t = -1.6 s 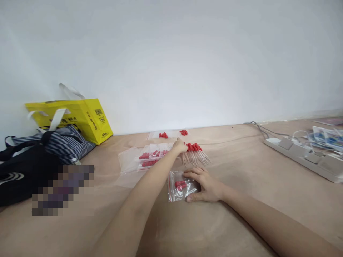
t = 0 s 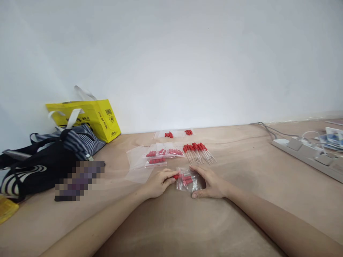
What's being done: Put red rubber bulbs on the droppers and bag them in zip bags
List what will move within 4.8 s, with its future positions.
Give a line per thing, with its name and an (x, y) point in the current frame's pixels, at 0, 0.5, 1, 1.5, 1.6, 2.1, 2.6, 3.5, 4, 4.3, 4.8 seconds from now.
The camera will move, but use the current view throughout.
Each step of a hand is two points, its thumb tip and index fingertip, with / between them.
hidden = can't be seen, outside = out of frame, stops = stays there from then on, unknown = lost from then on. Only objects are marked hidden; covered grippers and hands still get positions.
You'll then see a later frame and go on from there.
dropper with red bulb: hidden hidden hidden hidden hidden (194, 150) (157, 159) (174, 187) (181, 191) (182, 188) hidden
left hand: (174, 179)/(181, 172) (174, 177)/(181, 176) (175, 175)/(175, 178) (175, 156)/(175, 159) (184, 152)/(184, 154) (195, 144)/(192, 143) (156, 154)/(152, 149) (169, 191)/(167, 188) (171, 193)/(175, 193) (173, 189)/(174, 191) (179, 194)/(179, 194)
right hand: (194, 199)/(189, 168) (195, 198)/(190, 166) (196, 199)/(191, 166) (194, 202)/(188, 173) (194, 203)/(187, 174) (194, 203)/(186, 174) (194, 203)/(187, 175) (195, 203)/(188, 175) (194, 203)/(187, 176) (194, 203)/(187, 175) (197, 199)/(191, 169)

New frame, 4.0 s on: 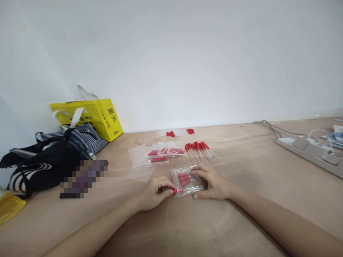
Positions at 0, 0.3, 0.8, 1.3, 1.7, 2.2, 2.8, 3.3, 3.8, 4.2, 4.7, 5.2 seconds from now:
clear zip bag: (188, 181) (188, 179) (189, 182) (183, 178) (181, 175) (183, 179) (184, 178) stops
dropper with red bulb: hidden hidden hidden hidden hidden hidden (192, 152) (191, 142) (157, 170) (154, 167) (162, 177) (174, 188)
left hand: (173, 191)/(177, 192) (175, 188)/(176, 190) (181, 192)/(181, 193) (168, 184)/(166, 186) (166, 180)/(167, 183) (174, 188)/(172, 182) (190, 149)/(188, 149) (194, 144)/(190, 138) (156, 167)/(150, 160) (154, 165)/(147, 158) (164, 175)/(158, 173) (167, 193)/(174, 188)
right hand: (196, 201)/(189, 174) (196, 201)/(189, 173) (199, 198)/(193, 168) (197, 197)/(193, 167) (197, 195)/(192, 168) (194, 198)/(188, 173) stops

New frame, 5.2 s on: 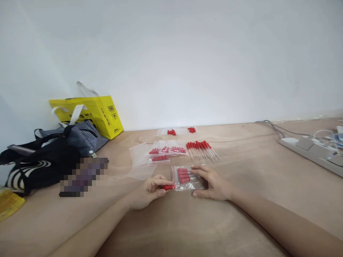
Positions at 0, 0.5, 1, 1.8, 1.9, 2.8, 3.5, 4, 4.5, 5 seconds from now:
clear zip bag: (188, 178) (187, 182) (187, 184) (179, 181) (180, 180) (179, 173) (179, 171) (179, 170) (180, 167) (181, 167)
dropper with red bulb: (176, 187) (184, 188) hidden hidden hidden hidden hidden hidden hidden hidden
left hand: (169, 192)/(176, 187) (178, 191)/(180, 189) (182, 193)/(177, 193) (182, 191)/(176, 185) (181, 199)/(178, 183) (169, 187)/(173, 186) (165, 183)/(170, 182) (165, 183)/(171, 182) (182, 177)/(183, 177) (185, 178)/(181, 181)
right hand: (195, 198)/(189, 172) (195, 199)/(188, 172) (195, 199)/(188, 173) (189, 176)/(186, 171) (190, 188)/(188, 178) (193, 181)/(193, 185) (195, 180)/(194, 184) (194, 178)/(193, 181) (191, 174)/(191, 178) (190, 176)/(193, 181)

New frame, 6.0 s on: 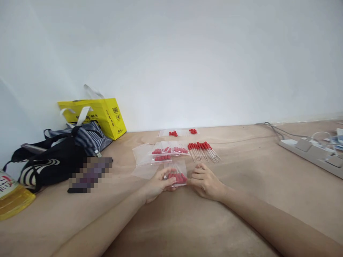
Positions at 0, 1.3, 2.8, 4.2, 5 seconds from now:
clear zip bag: (176, 175) (153, 148) stops
clear zip bag: hidden (137, 146) (182, 183) (184, 180) (190, 179)
dropper with red bulb: hidden hidden hidden (211, 153) (191, 179)
left hand: (177, 179)/(176, 170) (136, 140)/(136, 139) (183, 194)/(183, 170) (184, 188)/(185, 172) (188, 188)/(189, 173)
right hand: (191, 182)/(188, 186) (191, 184)/(189, 181) (199, 213)/(184, 191) (215, 140)/(215, 143) (197, 176)/(198, 175)

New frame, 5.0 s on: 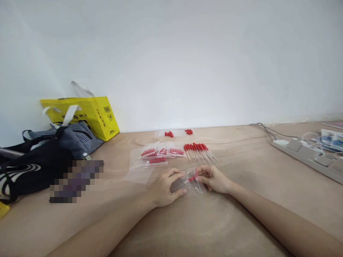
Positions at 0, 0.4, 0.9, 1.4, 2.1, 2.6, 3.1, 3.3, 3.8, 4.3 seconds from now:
dropper with red bulb: hidden hidden (205, 153) (211, 153) (194, 178) (185, 182) hidden hidden hidden hidden
dropper with red bulb: hidden hidden hidden hidden hidden hidden hidden hidden (203, 152) (211, 164)
left hand: (185, 192)/(186, 177) (177, 196)/(180, 182) (177, 196)/(181, 182) (177, 197)/(181, 183) (177, 195)/(179, 177) stops
right hand: (194, 179)/(195, 178) (197, 178)/(195, 184) (198, 146)/(201, 148) (210, 140)/(210, 140) (201, 168)/(201, 167) (198, 183)/(199, 183) (193, 180)/(197, 183) (200, 165)/(203, 168) (199, 153)/(199, 147) (210, 158)/(215, 152)

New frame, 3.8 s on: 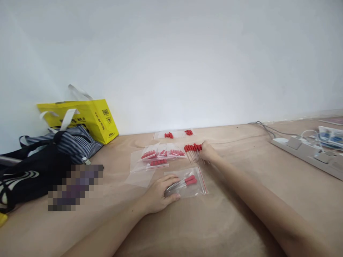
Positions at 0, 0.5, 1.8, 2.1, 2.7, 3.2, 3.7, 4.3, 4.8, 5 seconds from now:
dropper with red bulb: (204, 152) (212, 164) hidden hidden hidden hidden hidden hidden hidden hidden
dropper with red bulb: hidden hidden hidden (200, 152) (211, 161) (193, 179) hidden hidden hidden hidden
dropper with red bulb: hidden hidden hidden hidden hidden hidden hidden (208, 153) (209, 158) (209, 166)
right hand: (200, 154)/(200, 147) (211, 159)/(216, 152) (203, 158)/(203, 159) (195, 151)/(197, 149) (208, 157)/(214, 150) (200, 175)/(202, 173) (194, 181)/(197, 179) (206, 153)/(207, 154) (206, 157)/(208, 149) (205, 166)/(213, 152)

